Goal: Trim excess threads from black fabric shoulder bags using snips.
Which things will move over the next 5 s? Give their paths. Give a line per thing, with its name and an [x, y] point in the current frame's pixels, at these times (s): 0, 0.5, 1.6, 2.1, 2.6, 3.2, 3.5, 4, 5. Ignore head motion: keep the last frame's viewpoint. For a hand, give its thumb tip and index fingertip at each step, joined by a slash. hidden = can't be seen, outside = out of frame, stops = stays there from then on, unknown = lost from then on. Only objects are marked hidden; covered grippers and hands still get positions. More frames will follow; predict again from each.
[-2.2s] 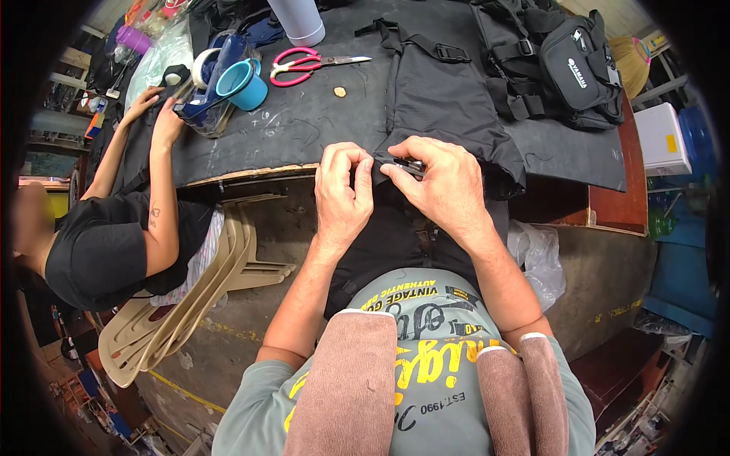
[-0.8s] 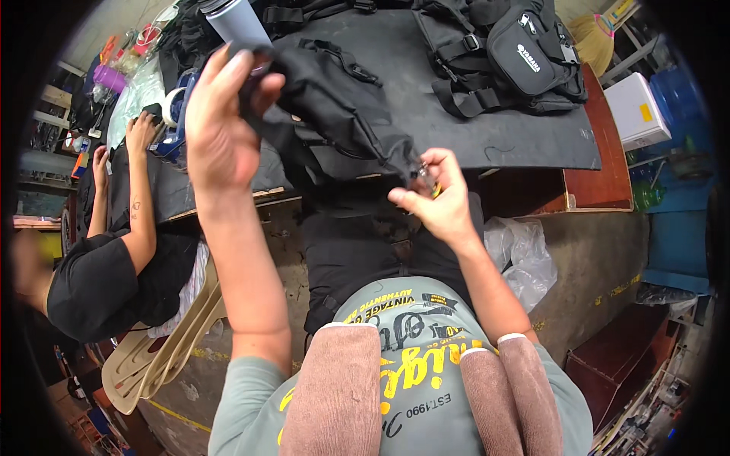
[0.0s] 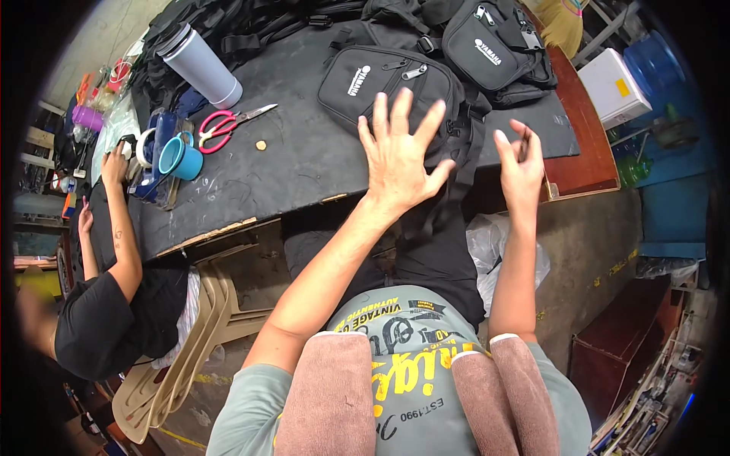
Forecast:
black Yamaha shoulder bag: [390, 93] [331, 123] [323, 121] [323, 120] [322, 120] [322, 123] [321, 123] [321, 124] hidden
black and yellow thread snips: [524, 146] [423, 189] [440, 191] [436, 199] [418, 201] [415, 200] [415, 200] [415, 199] [400, 212]
left hand: [433, 143]/[431, 106] [292, 169]/[307, 138] [399, 193]/[392, 169] [399, 186]/[392, 174] [388, 181]/[383, 178] [367, 192]/[368, 183] [369, 203]/[372, 191] [375, 205]/[374, 195] unknown
right hand: [498, 134]/[509, 125] [406, 192]/[415, 186] [414, 193]/[410, 191] [421, 194]/[425, 182] [404, 199]/[416, 185] [401, 195]/[410, 189] [401, 195]/[411, 189] [400, 196]/[410, 190] [386, 213]/[396, 203]

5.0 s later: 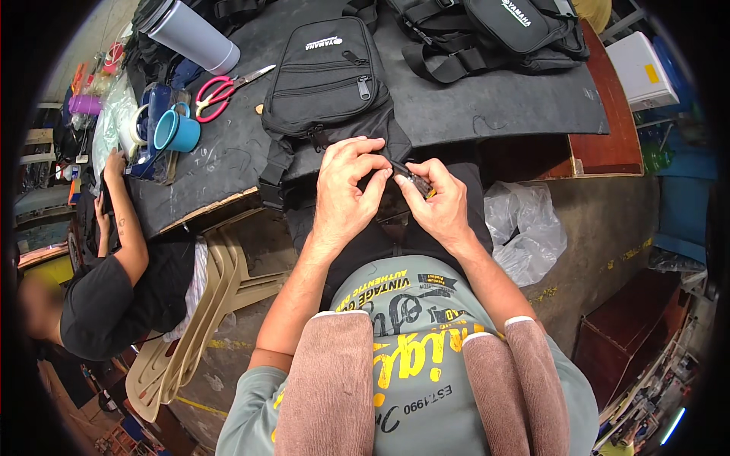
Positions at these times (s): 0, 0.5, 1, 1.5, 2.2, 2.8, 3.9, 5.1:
black Yamaha shoulder bag: hidden [328, 82] [354, 101] [341, 67] [332, 55] [322, 60] stops
black and yellow thread snips: [414, 179] [419, 171] [477, 128] [332, 46] [332, 31] [334, 51] [325, 95] [326, 147]
right hand: [399, 180]/[410, 169] [402, 170]/[411, 158] [456, 123]/[463, 104] [316, 47]/[335, 39] [308, 35]/[328, 23] [315, 60]/[334, 44] [314, 113]/[324, 81] [316, 152]/[324, 143]

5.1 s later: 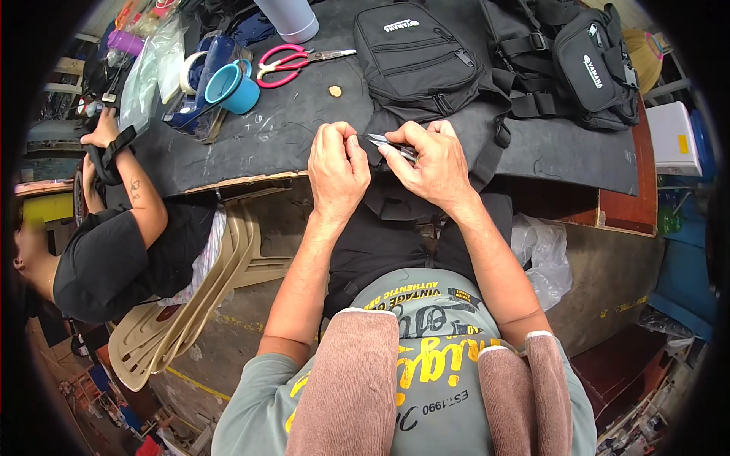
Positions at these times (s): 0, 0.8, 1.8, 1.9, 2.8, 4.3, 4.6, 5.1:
black Yamaha shoulder bag: [417, 62] [413, 58] [422, 104] [422, 109] [414, 110] [413, 106] [412, 116] hidden
black and yellow thread snips: [395, 148] [553, 141] [555, 140] [554, 140] [562, 153] stops
left hand: [351, 139]/[347, 136] [361, 168]/[334, 144] [483, 54]/[482, 8] [439, 57]/[436, 10] [308, 92]/[305, 69] [391, 68]/[384, 57] [379, 76]/[367, 54] [336, 102]/[301, 70]
right hand: [383, 150]/[393, 143] [541, 138]/[550, 128] [548, 139]/[560, 135] [549, 138]/[561, 136] [558, 146]/[568, 143] [440, 119]/[490, 97] [442, 115]/[463, 97] unknown

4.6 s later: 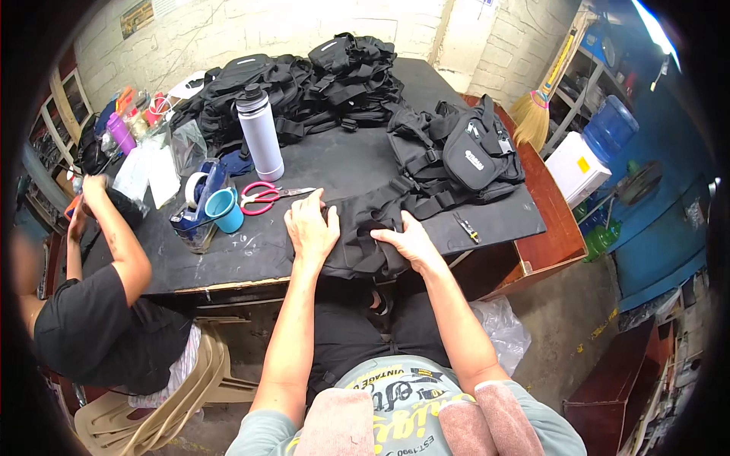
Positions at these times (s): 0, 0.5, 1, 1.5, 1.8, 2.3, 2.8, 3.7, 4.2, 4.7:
black Yamaha shoulder bag: [356, 237] [498, 62] hidden hidden hidden hidden hidden hidden hidden hidden
black Yamaha shoulder bag: [480, 154] [480, 154] [480, 154] [480, 154] [482, 162] [481, 89] [350, 175] [338, 192] stops
black and yellow thread snips: [467, 228] [467, 228] [467, 228] [467, 228] [467, 228] [467, 228] [467, 228] [463, 224] [374, 249] [374, 240]
left hand: [330, 209]/[321, 192] [306, 227]/[280, 202] [332, 247]/[322, 231] [335, 245]/[326, 228] [337, 246]/[328, 228] [345, 243]/[315, 207] [314, 236]/[304, 216] [339, 248]/[336, 245] stops
right hand: [377, 231]/[390, 216] [526, 78]/[534, 71] outside [434, 66]/[426, 59] [482, 139]/[466, 124] [514, 62]/[512, 55] [396, 155]/[382, 160] [452, 224]/[458, 217] [369, 249]/[378, 239] [363, 248]/[373, 234]

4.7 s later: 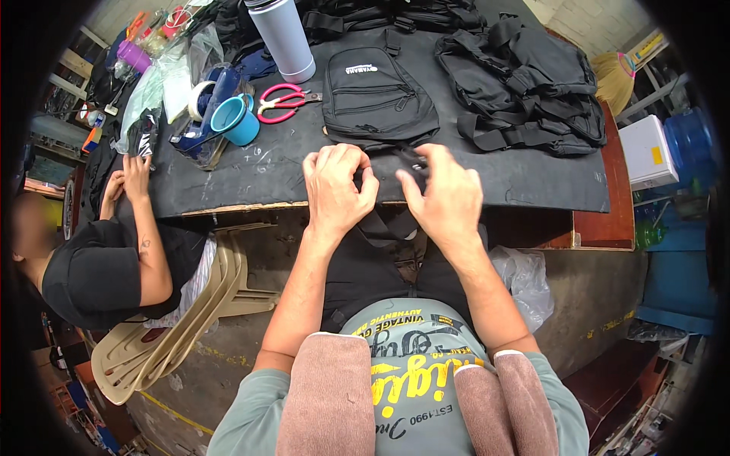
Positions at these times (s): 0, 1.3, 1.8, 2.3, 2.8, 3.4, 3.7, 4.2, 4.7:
black Yamaha shoulder bag: [379, 99] [393, 108] stops
black and yellow thread snips: [417, 168] [473, 211] [458, 199] [462, 202] [457, 199] [455, 200] [454, 200] [450, 206] [445, 206]
left hand: [368, 168]/[366, 164] [430, 192]/[437, 164] [435, 195]/[438, 177] [433, 179]/[429, 178] [434, 176]/[428, 175] [429, 179]/[421, 176] [423, 199]/[419, 192] [419, 188]/[416, 187] [420, 186]/[416, 186]
right hand: [403, 173]/[418, 159] [463, 208]/[469, 192] [454, 205]/[456, 200] [455, 204]/[468, 198] [451, 201]/[466, 200] [446, 200]/[460, 201] [446, 199]/[459, 200] [443, 205]/[455, 206] [431, 207]/[446, 202]

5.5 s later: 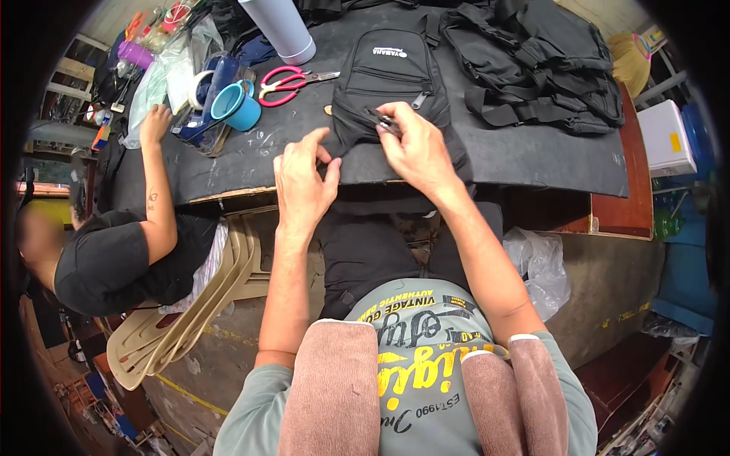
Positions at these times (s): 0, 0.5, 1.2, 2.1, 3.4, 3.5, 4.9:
black Yamaha shoulder bag: [390, 89] [388, 91] [383, 94] [388, 94] [388, 92] [388, 92] [389, 119]
black and yellow thread snips: [387, 123] [389, 128] [363, 173] [349, 153] [344, 157] [344, 157] [488, 118]
left hand: [330, 161]/[323, 128] [330, 169]/[330, 157] [324, 162]/[321, 157] [318, 156]/[316, 151] [314, 154]/[309, 152] [313, 153]/[309, 151] [419, 184]/[413, 187]
right hand: [374, 127]/[382, 109] [380, 135]/[390, 119] [347, 172]/[357, 166] [340, 156]/[351, 149] [332, 162]/[342, 153] [332, 162]/[341, 153] [455, 120]/[464, 122]

